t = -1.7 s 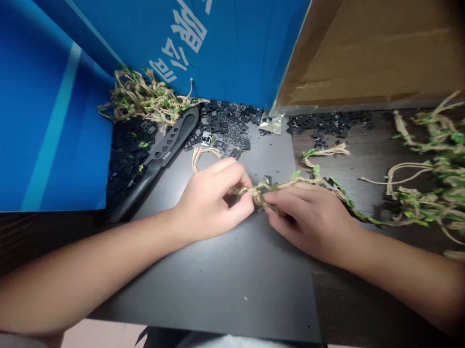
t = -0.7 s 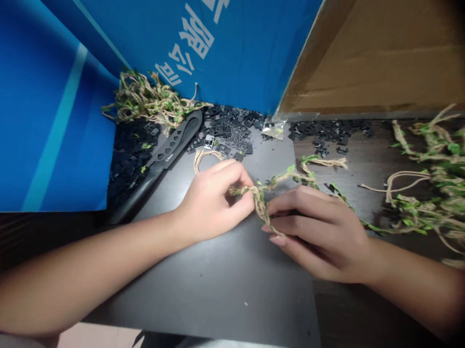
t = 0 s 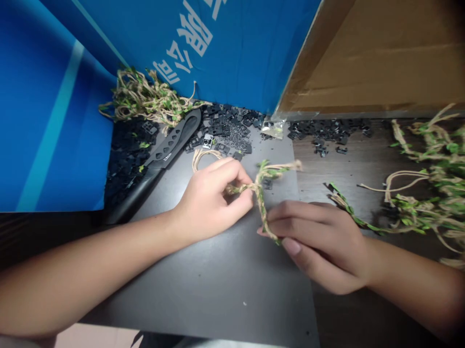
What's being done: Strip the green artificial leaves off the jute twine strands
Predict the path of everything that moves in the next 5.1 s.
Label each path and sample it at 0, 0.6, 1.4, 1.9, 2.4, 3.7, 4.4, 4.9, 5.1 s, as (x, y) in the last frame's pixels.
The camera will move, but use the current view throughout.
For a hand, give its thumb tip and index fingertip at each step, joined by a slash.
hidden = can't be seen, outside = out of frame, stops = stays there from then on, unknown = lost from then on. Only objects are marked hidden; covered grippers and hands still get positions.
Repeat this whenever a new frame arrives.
jute twine strand with green leaves: (259, 193) (261, 193) (261, 195) (260, 190) (261, 195) (267, 205) (264, 210) stops
left hand: (247, 189)/(247, 193) (251, 193)/(251, 196) (249, 189)/(247, 193) (247, 187)/(245, 191) (251, 195)/(247, 198) (260, 206)/(262, 205) (256, 213)/(253, 221) (256, 213)/(251, 224) (255, 214)/(250, 224)
right hand: (285, 242)/(265, 238) (275, 211)/(268, 206) (299, 268)/(316, 289) unknown

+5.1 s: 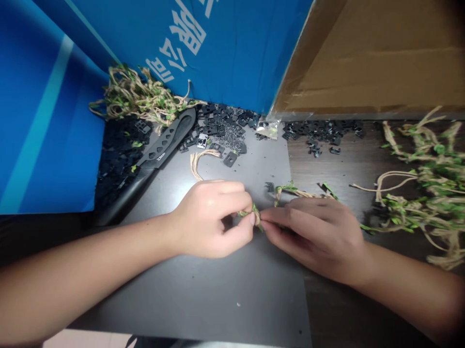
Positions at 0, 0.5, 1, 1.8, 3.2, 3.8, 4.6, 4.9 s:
jute twine strand with green leaves: (256, 214) (254, 219) (254, 221) (255, 219) (253, 201) (255, 207) (257, 221) (258, 224)
left hand: (249, 215)/(244, 225) (251, 222)/(254, 216) (249, 223)/(250, 222) (245, 218)/(250, 220) (243, 202)/(237, 211) (250, 209)/(245, 217) (252, 216)/(243, 225) (251, 215)/(242, 228)
right hand: (267, 224)/(264, 220) (265, 224)/(264, 221) (266, 225)/(266, 225) (268, 220)/(266, 222) (268, 211)/(265, 208) (267, 215)/(262, 213) (266, 225)/(262, 221) (267, 230)/(262, 223)

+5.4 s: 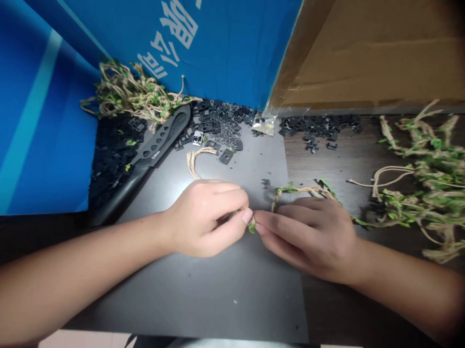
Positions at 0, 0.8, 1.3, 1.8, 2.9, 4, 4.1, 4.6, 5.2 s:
jute twine strand with green leaves: (252, 224) (253, 219) (250, 221) (255, 214) (261, 192) (281, 196) (282, 190) (249, 208) (249, 193)
left hand: (246, 213)/(237, 227) (249, 246)/(274, 209) (252, 237)/(279, 207) (250, 221)/(251, 216) (250, 202)/(250, 205) (246, 216)/(239, 226) (247, 216)/(239, 225) (241, 217)/(240, 223) (237, 209)/(252, 216)
right hand: (261, 228)/(257, 220) (261, 220)/(261, 217) (258, 226)/(260, 221) (266, 219)/(266, 220) (281, 190)/(306, 187) (421, 121)/(441, 122) (387, 132)/(384, 139) (251, 205)/(253, 214) (256, 200)/(253, 201)

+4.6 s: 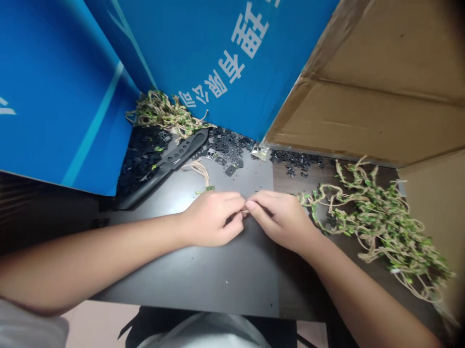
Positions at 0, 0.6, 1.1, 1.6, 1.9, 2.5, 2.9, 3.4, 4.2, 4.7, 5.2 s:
jute twine strand with green leaves: (246, 208) (248, 196) (247, 205) (246, 207) (247, 203) (246, 203) (247, 200) (248, 198) stops
left hand: (240, 213)/(238, 219) (240, 204)/(249, 211) (239, 202)/(249, 206) (242, 208)/(243, 219) (243, 208)/(245, 210) (243, 207)/(246, 209) (243, 204)/(245, 206) (247, 200)/(246, 200) (242, 198)/(243, 199) (244, 198)/(245, 201) (251, 203)/(248, 205)
right hand: (248, 205)/(248, 214) (252, 203)/(248, 204) (249, 214)/(250, 216) (250, 208)/(249, 209) (252, 207)/(252, 209) (253, 206)/(251, 206) (255, 200)/(251, 197) (254, 199)/(251, 199) (251, 206)/(251, 204) (252, 205)/(249, 204) (256, 200)/(254, 199)

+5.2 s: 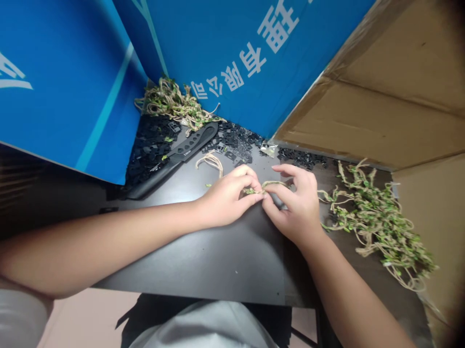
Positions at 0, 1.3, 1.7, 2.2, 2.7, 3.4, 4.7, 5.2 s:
left hand: (263, 196)/(260, 198) (252, 195)/(257, 192) (252, 192)/(255, 193) (249, 193)/(252, 193) (250, 192)/(252, 193) (251, 193)/(254, 195) (254, 196)/(255, 199) (252, 193)/(254, 196)
right hand: (267, 193)/(265, 193) (264, 202)/(265, 205) (260, 196)/(261, 195) (261, 201)/(263, 202) (263, 198)/(264, 200) (262, 199)/(265, 195) (272, 211)/(275, 210) (271, 201)/(273, 210)

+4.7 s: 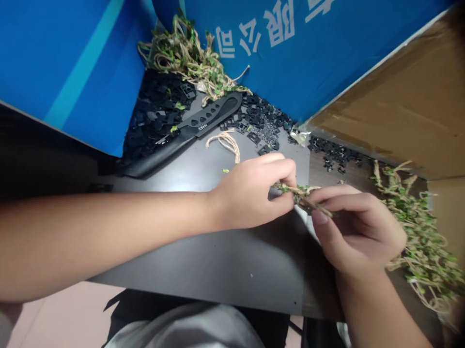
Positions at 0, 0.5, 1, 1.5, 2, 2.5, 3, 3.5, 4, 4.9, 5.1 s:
left hand: (284, 191)/(287, 195) (282, 186)/(285, 191) (283, 184)/(284, 189) (282, 185)/(284, 190) (280, 185)/(284, 189) (279, 184)/(282, 188) (284, 192)/(285, 194) (286, 190)/(284, 192) (283, 195)/(284, 196) (285, 196)/(277, 200) (285, 198)/(276, 202)
right hand: (311, 213)/(320, 214) (304, 199)/(305, 210) (297, 216)/(307, 228) (339, 202)/(337, 219) (422, 196)/(404, 235) unknown

